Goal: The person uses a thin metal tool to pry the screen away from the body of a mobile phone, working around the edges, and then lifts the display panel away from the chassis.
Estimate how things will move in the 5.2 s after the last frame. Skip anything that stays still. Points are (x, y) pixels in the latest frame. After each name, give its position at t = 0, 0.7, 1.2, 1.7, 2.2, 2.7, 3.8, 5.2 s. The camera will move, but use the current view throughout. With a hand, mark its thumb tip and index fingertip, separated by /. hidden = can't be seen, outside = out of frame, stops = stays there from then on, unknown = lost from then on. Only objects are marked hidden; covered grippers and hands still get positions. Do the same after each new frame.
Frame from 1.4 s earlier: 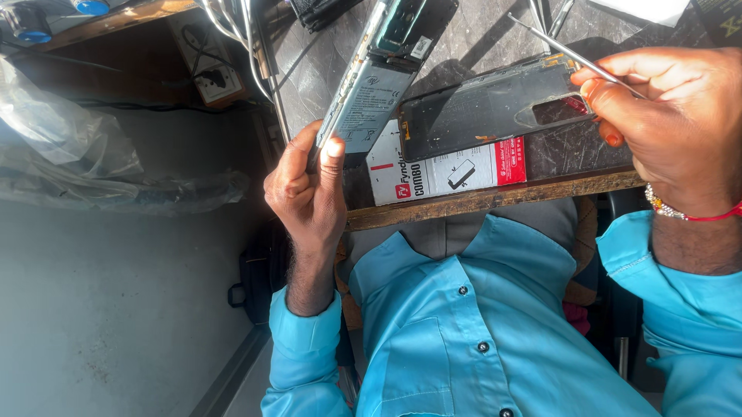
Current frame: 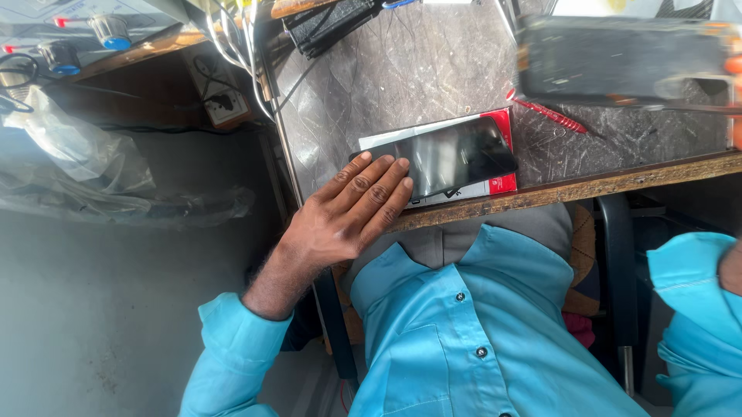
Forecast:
black smartphone with exposed battery: (438, 160) (471, 183) stops
phone back cover with camera cutout: (626, 63) (484, 91) (475, 106) (488, 131) (487, 132) (486, 123) (464, 126) (485, 139)
thin metal pry tool: (696, 108) (584, 64) (573, 93) (594, 154) (597, 157) (611, 111) (592, 100) (602, 147)
left hand: (393, 210)/(409, 182) (386, 211)/(414, 185) (458, 185)/(456, 157) (450, 204)/(460, 176) (457, 203)/(470, 180) (396, 190)/(321, 103) (405, 216)/(364, 202) (420, 227)/(380, 221)
right hand: (703, 98)/(700, 92) (584, 81)/(581, 74) (572, 109)/(571, 105) (588, 159)/(593, 145) (589, 155)/(599, 143) (603, 124)/(599, 117) (530, 154)/(513, 155) (493, 164)/(496, 173)

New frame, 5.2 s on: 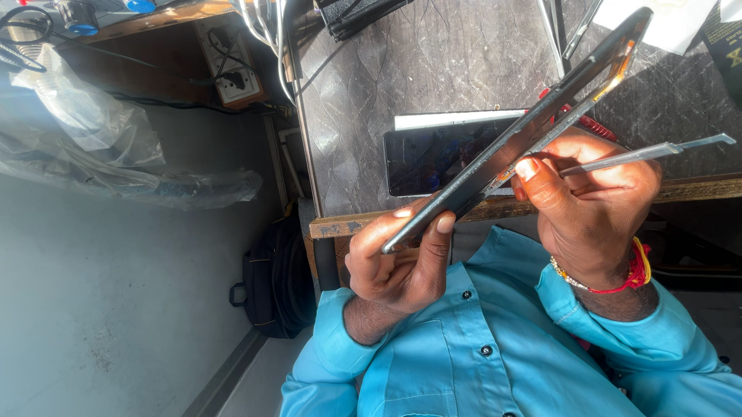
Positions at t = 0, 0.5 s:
phone back cover with camera cutout: (522, 137) (436, 95)
thin metal pry tool: (643, 155) (699, 142)
left hand: (444, 224)/(405, 214) (388, 157)/(340, 114)
right hand: (525, 163)/(525, 173) (605, 146)/(580, 141)

